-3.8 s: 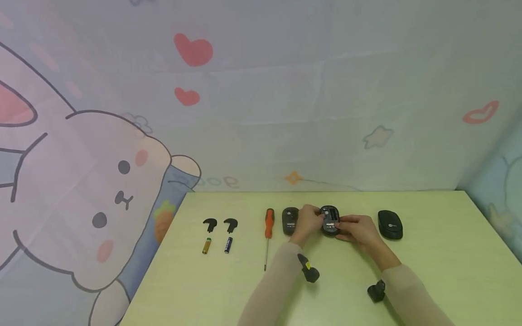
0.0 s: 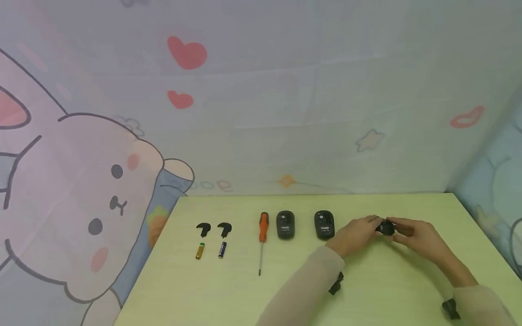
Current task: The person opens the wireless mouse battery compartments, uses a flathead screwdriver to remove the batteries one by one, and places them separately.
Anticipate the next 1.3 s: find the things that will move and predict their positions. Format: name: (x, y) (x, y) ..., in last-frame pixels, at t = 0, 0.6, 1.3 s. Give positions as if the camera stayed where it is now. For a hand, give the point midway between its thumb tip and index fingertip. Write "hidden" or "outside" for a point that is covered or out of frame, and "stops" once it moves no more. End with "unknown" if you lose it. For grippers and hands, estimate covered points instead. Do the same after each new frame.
black wireless mouse: (386, 227) (360, 234) (317, 257)
left hand: (373, 222) (351, 223) (313, 240)
right hand: (378, 223) (359, 224) (319, 239)

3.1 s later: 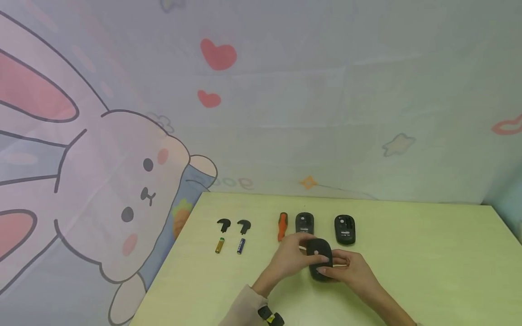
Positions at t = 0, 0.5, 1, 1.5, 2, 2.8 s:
black battery cover: (321, 246) (318, 246) (316, 248) (317, 246) (315, 243) (291, 223)
left hand: (318, 244) (319, 241) (317, 242) (315, 239) (307, 236) (286, 216)

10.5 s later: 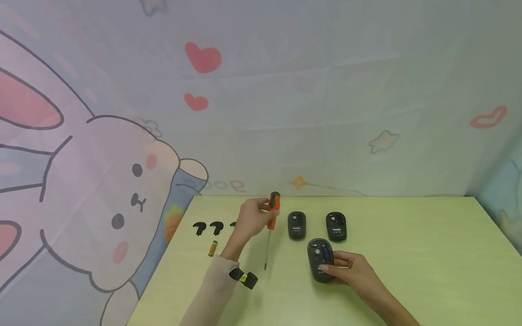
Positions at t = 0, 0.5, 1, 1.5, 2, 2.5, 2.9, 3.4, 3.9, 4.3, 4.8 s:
orange-handled screwdriver: hidden (278, 216) (289, 214) (304, 216) (314, 220) (318, 233) (318, 236) (334, 271) (336, 277) (329, 260) (309, 231)

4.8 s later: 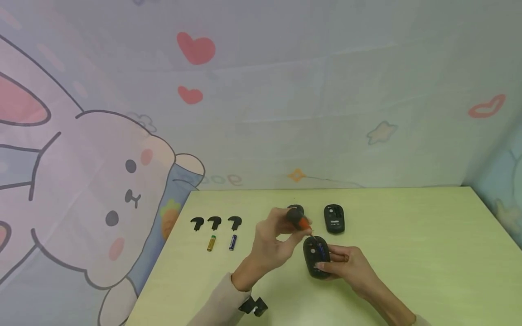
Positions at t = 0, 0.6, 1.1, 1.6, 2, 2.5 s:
orange-handled screwdriver: (305, 225) (294, 205) (293, 207) (290, 204) (279, 207) (271, 222)
left hand: (301, 220) (287, 190) (286, 189) (284, 186) (275, 187) (267, 199)

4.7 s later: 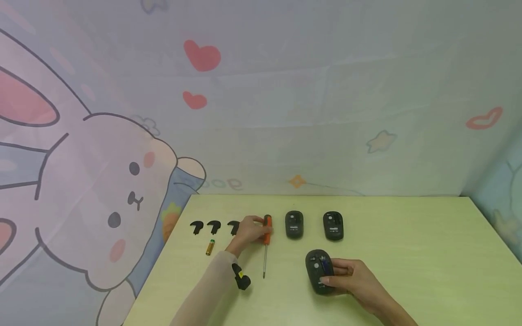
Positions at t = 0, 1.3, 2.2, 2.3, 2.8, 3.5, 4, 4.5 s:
left hand: (266, 222) (274, 223) (309, 252) (311, 254) (311, 253) (310, 253) (313, 255) (313, 257)

